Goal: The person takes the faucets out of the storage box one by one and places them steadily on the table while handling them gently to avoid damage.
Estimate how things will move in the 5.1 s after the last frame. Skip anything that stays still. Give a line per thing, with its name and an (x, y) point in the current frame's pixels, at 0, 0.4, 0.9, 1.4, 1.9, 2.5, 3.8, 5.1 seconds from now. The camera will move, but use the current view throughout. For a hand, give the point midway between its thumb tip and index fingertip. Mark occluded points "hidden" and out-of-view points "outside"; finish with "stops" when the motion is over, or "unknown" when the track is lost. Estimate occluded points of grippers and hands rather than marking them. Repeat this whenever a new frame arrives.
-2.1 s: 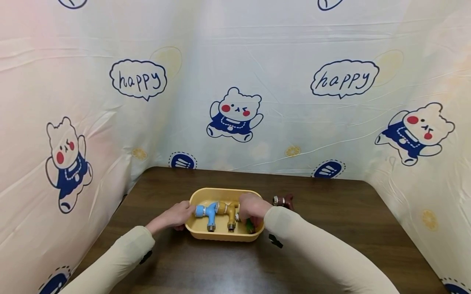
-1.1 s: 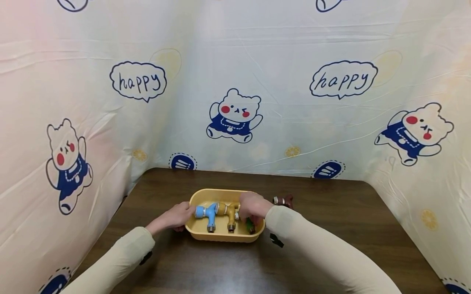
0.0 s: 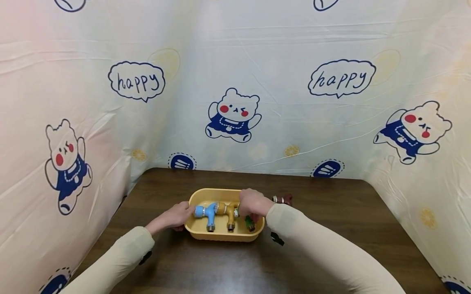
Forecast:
green faucet: (247, 216) (247, 213) (248, 212) (248, 212) (249, 209) (252, 208) (262, 205) (278, 204)
right hand: (238, 216) (238, 213) (239, 212) (239, 212) (241, 211) (244, 211) (255, 206) (271, 208)

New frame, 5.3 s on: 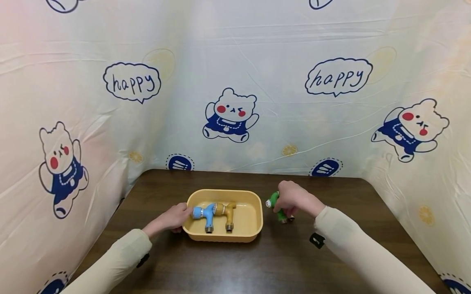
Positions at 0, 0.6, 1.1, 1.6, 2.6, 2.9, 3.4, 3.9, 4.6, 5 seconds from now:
green faucet: (278, 205) (283, 207) (288, 208) (293, 209) (302, 210) (304, 209) (309, 209) (312, 209) (315, 207) (317, 207)
right hand: (271, 209) (277, 210) (281, 212) (287, 214) (297, 215) (299, 215) (304, 216) (307, 215) (310, 213) (313, 213)

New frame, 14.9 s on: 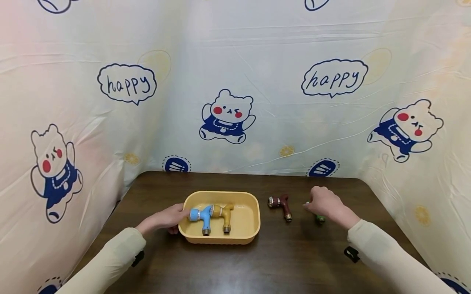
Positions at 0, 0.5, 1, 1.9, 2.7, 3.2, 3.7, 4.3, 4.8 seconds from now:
right hand: (302, 209) (292, 206) (276, 204) (255, 198) (241, 199) (237, 201) (232, 204) (226, 210) (222, 215)

